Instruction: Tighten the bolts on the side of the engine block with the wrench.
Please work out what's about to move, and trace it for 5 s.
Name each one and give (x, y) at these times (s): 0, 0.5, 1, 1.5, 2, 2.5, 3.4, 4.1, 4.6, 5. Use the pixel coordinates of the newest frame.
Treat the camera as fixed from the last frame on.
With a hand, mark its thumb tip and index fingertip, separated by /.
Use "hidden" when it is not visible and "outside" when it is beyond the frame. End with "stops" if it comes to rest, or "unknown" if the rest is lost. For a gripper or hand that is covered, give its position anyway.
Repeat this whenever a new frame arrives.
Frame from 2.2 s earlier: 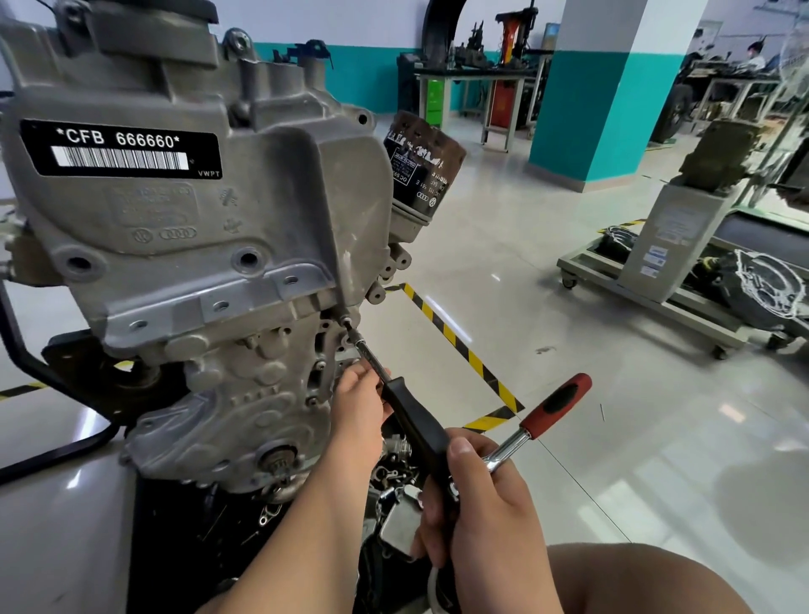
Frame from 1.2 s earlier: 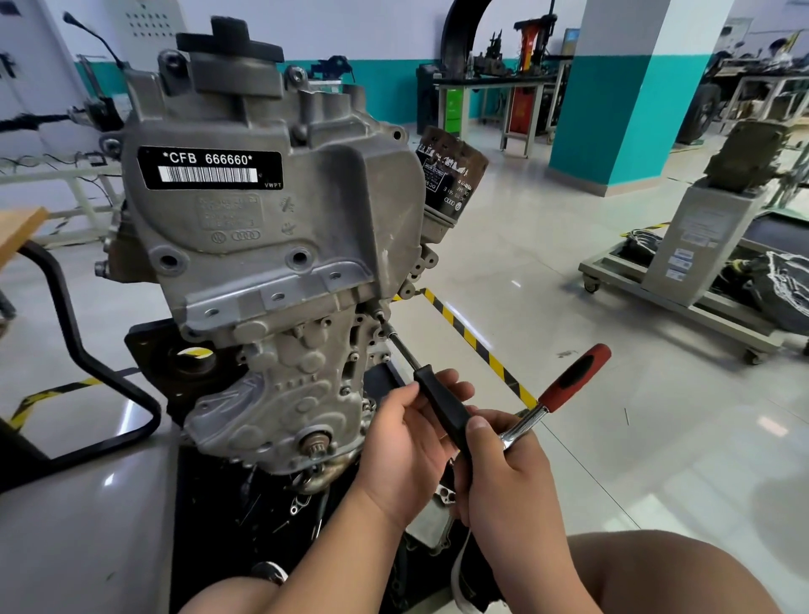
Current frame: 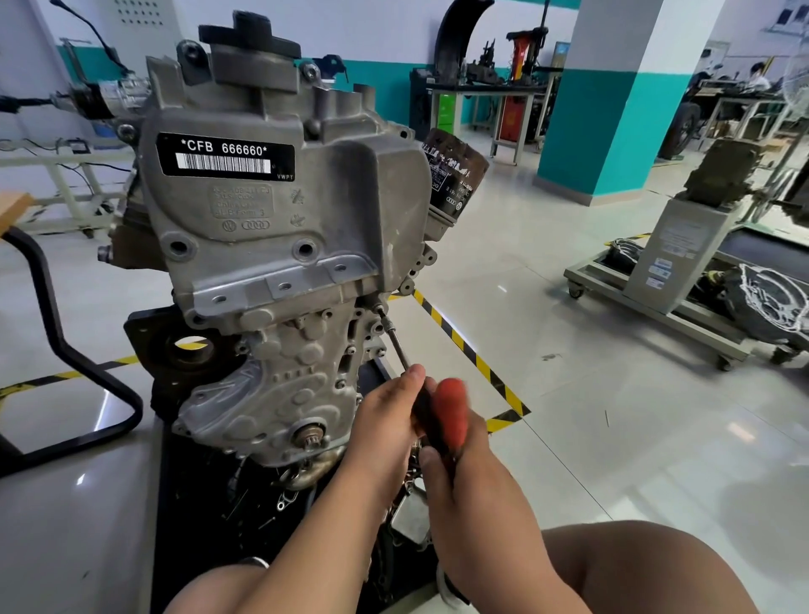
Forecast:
red-handled ratchet wrench with black socket extension: (450, 430) (458, 439) (458, 418) (448, 443) (450, 431) (439, 453) (446, 457) (472, 435) (570, 334) (498, 152)
left hand: (421, 364)/(439, 387) (413, 363)/(434, 370) (412, 360)/(427, 372) (410, 374)/(433, 377) (419, 376)/(433, 384) (407, 375)/(436, 382) (409, 375)/(443, 383) (385, 305)/(401, 311) (386, 247)/(431, 270) (357, 91)/(381, 110)
right hand: (428, 442)/(449, 390) (469, 415)/(426, 397) (424, 428)/(443, 415) (460, 413)/(431, 395) (417, 439)/(444, 426) (439, 432)/(410, 428) (447, 422)/(418, 422) (478, 416)/(481, 445) (526, 328)/(528, 329) (441, 131)/(438, 166)

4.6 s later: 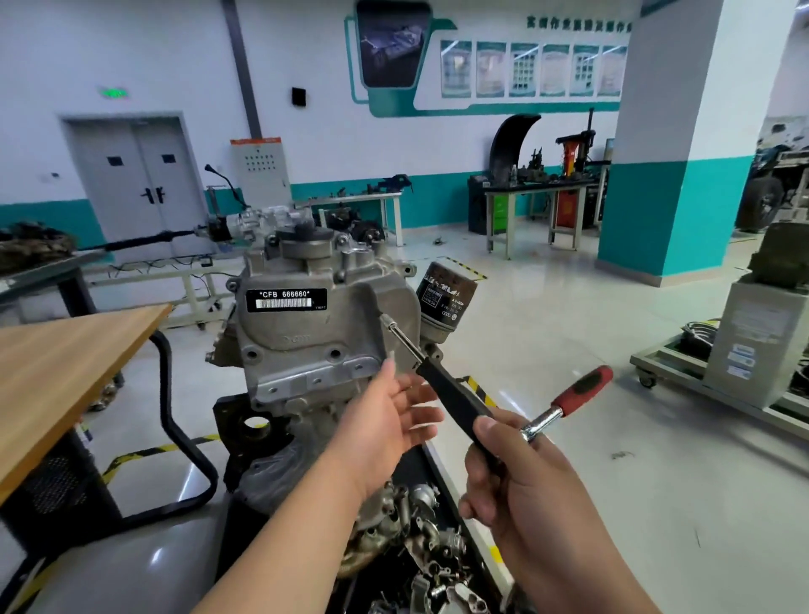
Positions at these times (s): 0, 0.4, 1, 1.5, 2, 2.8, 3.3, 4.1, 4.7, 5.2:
red-handled ratchet wrench with black socket extension: (493, 424) (454, 292) (415, 271) (406, 280) (391, 265) (427, 266) (375, 279) (392, 262) (389, 254) (406, 252)
left hand: (389, 353)/(425, 369) (367, 255)/(385, 263) (357, 258)/(376, 263) (360, 259)/(378, 267) (359, 254)/(379, 260) (365, 260)/(400, 268) (372, 254)/(398, 268) (366, 252)/(387, 269) (370, 251)/(389, 271) (373, 239)/(399, 267)
right hand: (464, 418)/(460, 419) (399, 291)/(402, 309) (372, 279)/(387, 278) (367, 288)/(387, 281) (367, 276)/(383, 270) (375, 270)/(379, 285) (363, 277)/(388, 270) (355, 260)/(383, 298) (352, 237)/(354, 273) (347, 252)/(356, 271)

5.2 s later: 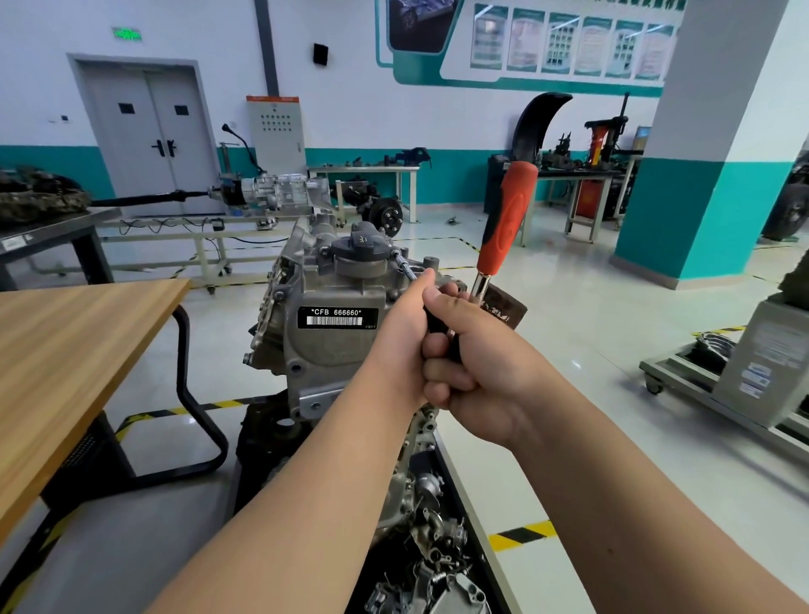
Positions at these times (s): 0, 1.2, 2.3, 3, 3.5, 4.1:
red-handled ratchet wrench with black socket extension: (478, 291) (529, 316) (548, 336) (494, 342) (395, 364) (407, 392)
left hand: (438, 267)/(461, 299) (409, 255)/(426, 283) (420, 223)/(408, 246) (334, 241)/(350, 265) (332, 259)/(350, 283) (322, 254)/(347, 268)
right hand: (420, 291)/(431, 315) (482, 308)/(476, 343) (507, 329)/(495, 331) (418, 347)/(401, 351) (359, 358)/(356, 373) (375, 343)/(349, 358)

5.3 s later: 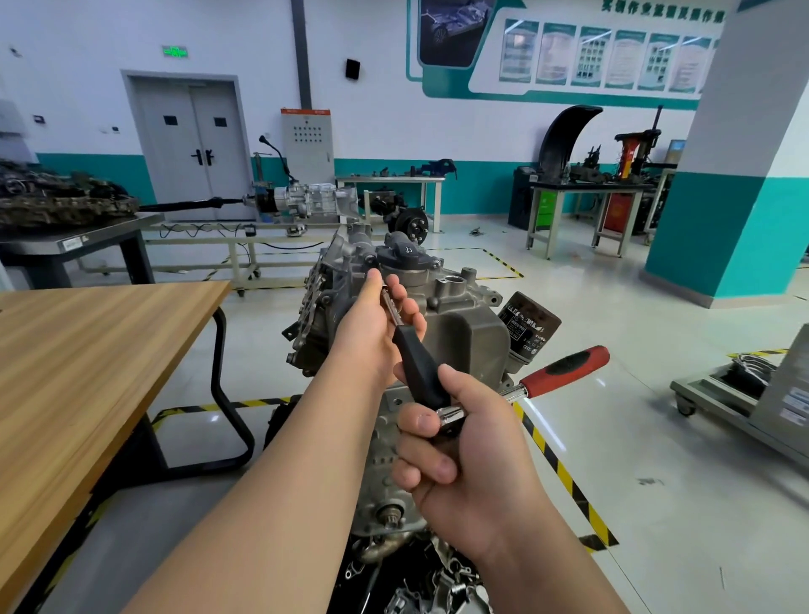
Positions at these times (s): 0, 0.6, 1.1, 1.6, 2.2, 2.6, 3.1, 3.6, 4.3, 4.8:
red-handled ratchet wrench with black socket extension: (450, 413) (489, 394) (460, 417) (440, 423) (484, 425) (479, 427) (456, 426) (463, 324) (406, 288) (424, 293)
left hand: (380, 267)/(404, 278) (386, 284)/(409, 298) (388, 286)/(410, 300) (378, 280)/(401, 296) (397, 289)/(428, 293) (396, 295)/(424, 300) (397, 294)/(424, 309) (378, 273)/(404, 276) (381, 270)/(409, 271) (388, 278)/(418, 289)
right hand: (435, 367)/(404, 362) (432, 383)/(409, 388) (438, 379)/(403, 377) (424, 378)/(400, 377) (472, 385)/(426, 375) (463, 385)/(419, 381) (442, 379)/(415, 379) (403, 320)/(390, 331) (381, 290)/(394, 321) (370, 293)/(379, 323)

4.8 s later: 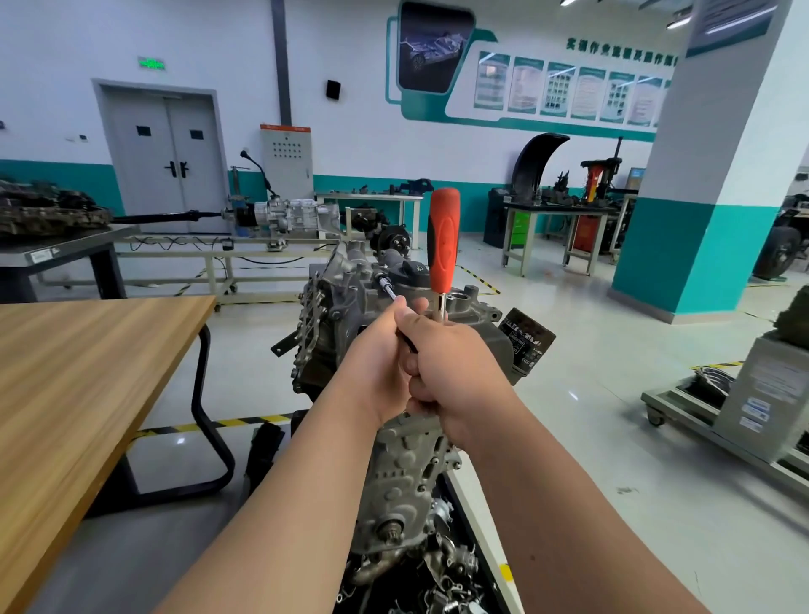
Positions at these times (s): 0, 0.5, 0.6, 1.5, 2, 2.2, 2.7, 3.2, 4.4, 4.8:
red-handled ratchet wrench with black socket extension: (441, 309) (433, 310) (431, 318) (464, 513) (467, 607) outside outside (403, 443) (376, 391) (365, 366)
left hand: (403, 295)/(432, 306) (405, 292)/(435, 314) (403, 286)/(426, 311) (349, 412)/(374, 419) (366, 489)/(388, 499) (366, 521)/(384, 539) (347, 494)/(368, 509) (344, 324)/(367, 348) (338, 315)/(343, 343) (337, 326)/(342, 341)
right hand: (394, 309)/(404, 338) (384, 325)/(399, 331) (385, 334)/(398, 343) (413, 504)/(393, 524) (423, 605)/outside outside outside/(359, 587) (346, 432)/(342, 435) (323, 402)/(326, 415) (334, 373)/(347, 398)

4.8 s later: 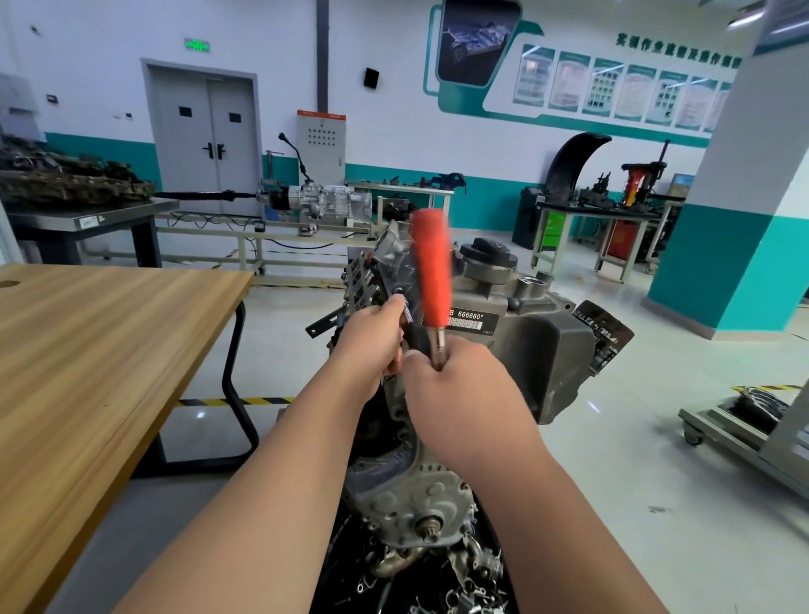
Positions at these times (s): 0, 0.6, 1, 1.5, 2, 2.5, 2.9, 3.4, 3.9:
red-handled ratchet wrench with black socket extension: (437, 347) (479, 337) (477, 333) (495, 383) (490, 409) (413, 450) (375, 440) (181, 475) outside
left hand: (401, 303)/(407, 320) (422, 317)/(445, 335) (422, 312)/(445, 340) (399, 304)/(408, 317) (387, 329)/(401, 361) (346, 385)/(355, 398) (323, 403)/(328, 405) (166, 367)/(196, 404) outside
right hand: (415, 350)/(426, 379) (433, 336)/(420, 369) (431, 325)/(415, 361) (442, 365)/(421, 385) (442, 399)/(418, 424) (387, 476)/(380, 443) (368, 496)/(352, 482) (195, 492)/(204, 514) outside

